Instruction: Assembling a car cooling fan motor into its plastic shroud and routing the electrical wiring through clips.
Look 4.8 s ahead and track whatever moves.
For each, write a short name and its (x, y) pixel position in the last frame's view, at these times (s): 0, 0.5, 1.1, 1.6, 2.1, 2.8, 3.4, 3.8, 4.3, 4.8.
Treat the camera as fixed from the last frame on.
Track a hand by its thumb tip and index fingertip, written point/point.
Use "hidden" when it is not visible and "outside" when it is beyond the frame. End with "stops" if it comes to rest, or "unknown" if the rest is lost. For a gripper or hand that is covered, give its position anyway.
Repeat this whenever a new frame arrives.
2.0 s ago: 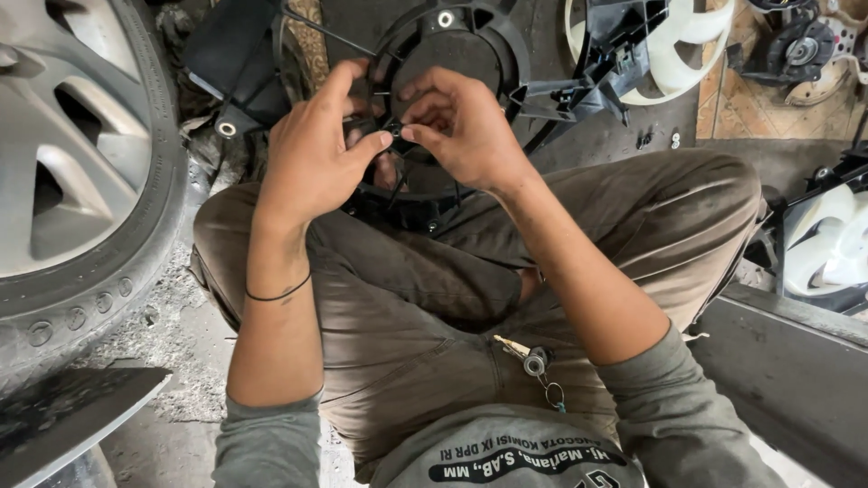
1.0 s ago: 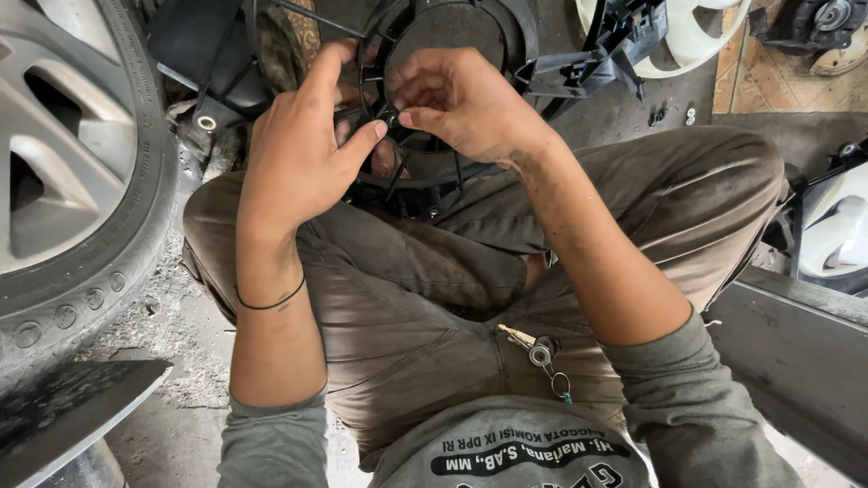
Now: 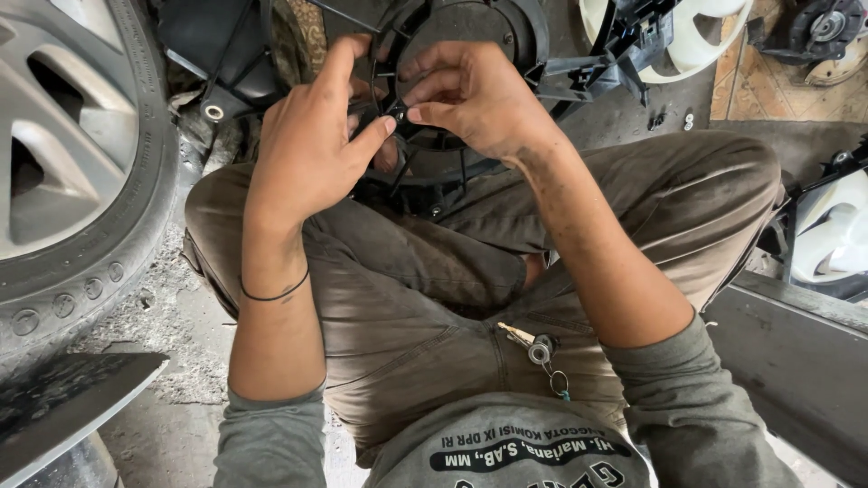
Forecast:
black plastic fan shroud: (453, 54) (453, 55) (457, 59) (462, 67) (486, 106) (486, 99) (485, 95) (481, 87) stops
small metal nut insert: (400, 114) (401, 114) (401, 122) hidden hidden (417, 145) (416, 143) (419, 142) (422, 140) (425, 138)
left hand: (382, 126)/(364, 48) (381, 124)/(365, 49) (383, 134)/(367, 54) (384, 143)/(373, 64) (396, 166)/(385, 84) (395, 158)/(387, 79) (395, 152)/(388, 82) (391, 148)/(388, 74) (390, 147)/(388, 69) (391, 137)/(384, 71)
right hand: (419, 118)/(406, 79) (420, 118)/(405, 80) (414, 129)/(405, 111) (412, 137)/(406, 114) (422, 162)/(421, 142) (438, 152)/(428, 119) (433, 153)/(425, 118) (426, 152)/(421, 127) (426, 145)/(425, 111) (436, 144)/(436, 118)

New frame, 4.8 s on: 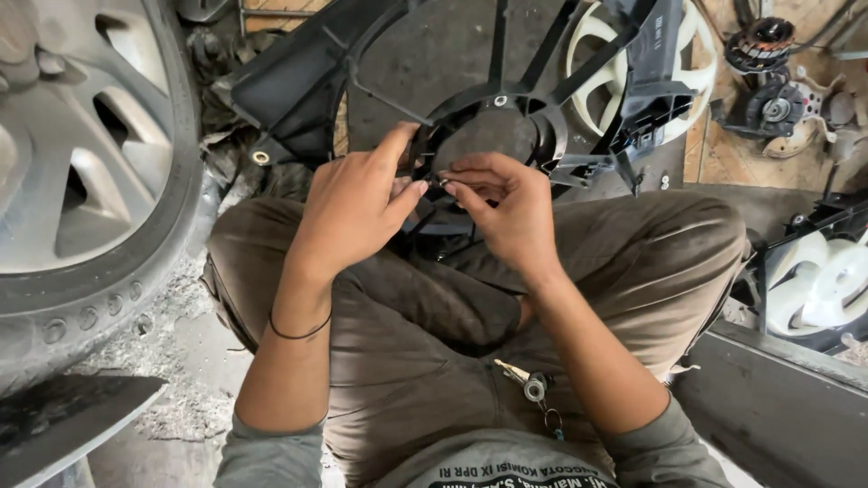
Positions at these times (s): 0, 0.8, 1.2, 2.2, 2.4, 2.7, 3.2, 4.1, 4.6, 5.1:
right hand: (451, 186)/(453, 164) (442, 187)/(437, 173) (442, 186)/(438, 174) (433, 193)/(437, 183) (436, 194)/(435, 179) (433, 194)/(435, 176) (424, 191)/(432, 177) (430, 185)/(432, 178) (436, 186)/(428, 178) (436, 188)/(436, 188)

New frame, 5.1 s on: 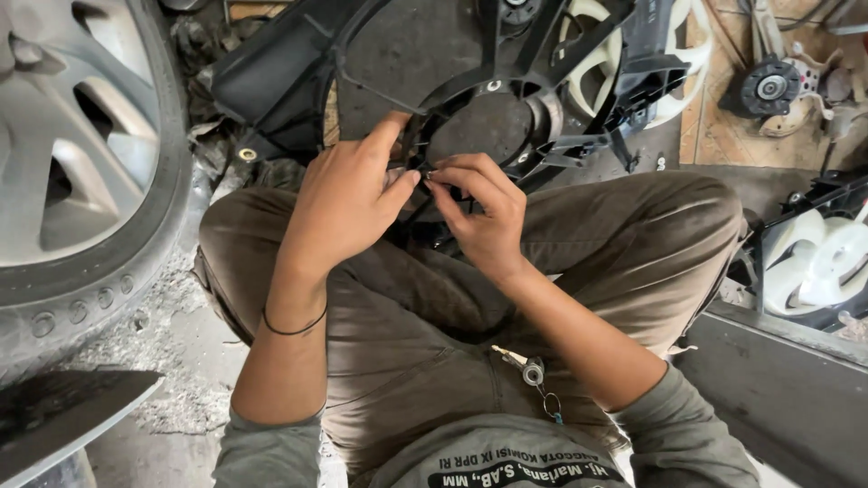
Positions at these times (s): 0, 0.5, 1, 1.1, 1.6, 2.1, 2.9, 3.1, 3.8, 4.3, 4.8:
black plastic fan shroud: (483, 129) (488, 130) (489, 129) (491, 131) (495, 144) (494, 142) (498, 150) (498, 154) (511, 173) (519, 201) (521, 202)
small metal nut insert: (427, 174) (425, 173) (428, 175) (428, 176) (431, 183) (432, 182) (434, 187) (430, 189) hidden hidden (460, 235)
left hand: (406, 169)/(408, 102) (404, 167)/(405, 105) (409, 175)/(406, 117) (410, 176)/(408, 116) (415, 187)/(409, 130) (417, 183)/(407, 141) (420, 187)/(412, 136) (421, 195)/(414, 144) (438, 216)/(415, 186) (446, 243)/(441, 162) (443, 253)/(425, 223)
right hand: (430, 174)/(430, 174) (426, 178)/(424, 175) (433, 187)/(438, 162) (436, 187)/(440, 169) (437, 194)/(439, 176) (440, 193)/(438, 174) (443, 200)/(441, 175) (451, 199)/(441, 181) (468, 229)/(466, 207) (473, 259)/(472, 233) (479, 260)/(473, 222)

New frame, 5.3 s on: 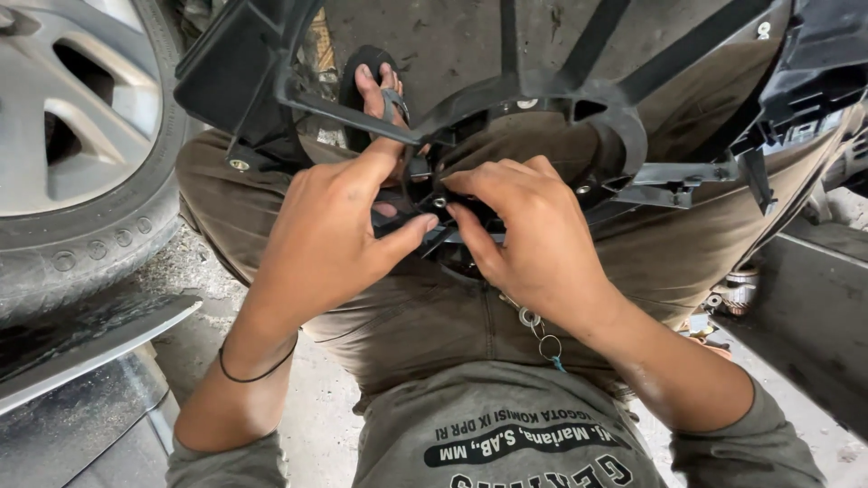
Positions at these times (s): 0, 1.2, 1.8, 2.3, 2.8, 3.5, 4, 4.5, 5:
black plastic fan shroud: (523, 149) (525, 154) (529, 155) (522, 145) (537, 149) (363, 82) outside outside outside
small metal nut insert: (439, 202) (443, 207) (444, 209) (445, 206) (446, 204) hidden hidden outside outside
left hand: (421, 225)/(415, 139) (433, 212)/(407, 139) (428, 213)/(406, 181) (422, 203)/(413, 122) (422, 211)/(411, 122) (280, 167)/(252, 131) outside outside outside
right hand: (459, 214)/(450, 190) (470, 223)/(451, 187) (450, 221)/(452, 187) (445, 208)/(448, 194) (450, 222)/(456, 210) (710, 192)/(728, 206) (571, 35)/(569, 22) outside outside

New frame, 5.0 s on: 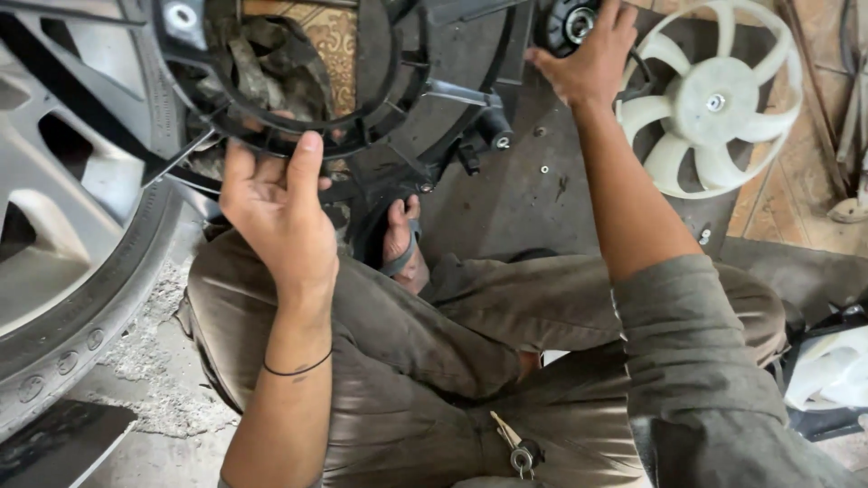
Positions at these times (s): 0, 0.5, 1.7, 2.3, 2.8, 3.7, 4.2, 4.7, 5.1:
black plastic fan shroud: (292, 54) (318, 49) (481, 264) (383, 314) (374, 344) (356, 345) (300, 454) stops
round grey fan motor with wire: (575, 24) (744, 46) outside outside outside outside (399, 355) (378, 357) (364, 374)
left hand: (311, 145)/(286, 116) (313, 146)/(294, 113) (385, 263)/(381, 254) (325, 276)/(310, 266) (320, 304)/(304, 299) (295, 315)/(281, 291) (373, 468)/(343, 369) (412, 424)/(343, 339) (406, 420)/(330, 346)
right hand: (536, 51)/outside (782, 67)/(773, 2) outside outside outside/(648, 388) outside (395, 265)/(422, 303) (384, 300)/(373, 338) (412, 395)/(384, 328)

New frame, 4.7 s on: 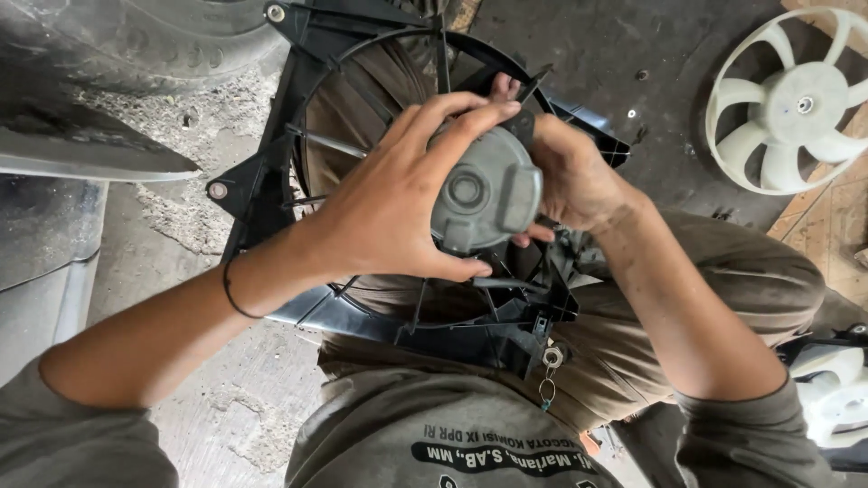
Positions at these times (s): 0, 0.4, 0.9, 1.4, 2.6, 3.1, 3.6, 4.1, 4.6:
round grey fan motor with wire: (477, 186) (464, 191) (471, 202) (473, 195) (447, 202) (444, 207) (472, 209) (459, 213) (453, 200)
left hand: (479, 264)/(506, 108) (481, 253)/(480, 121) (474, 229)/(466, 128) (449, 190)/(436, 142) (427, 210)/(400, 167) (428, 214)/(417, 154) (455, 227)/(441, 128) (458, 204)/(462, 129) (457, 187)/(481, 125)
right hand: (523, 120)/(475, 170) (539, 192)/(497, 159) (523, 234)/(543, 157) (523, 168)/(493, 116) (491, 188)/(487, 153) (464, 212)/(478, 154) (506, 208)/(501, 195) (517, 341)/(516, 263) (488, 346)/(471, 300)

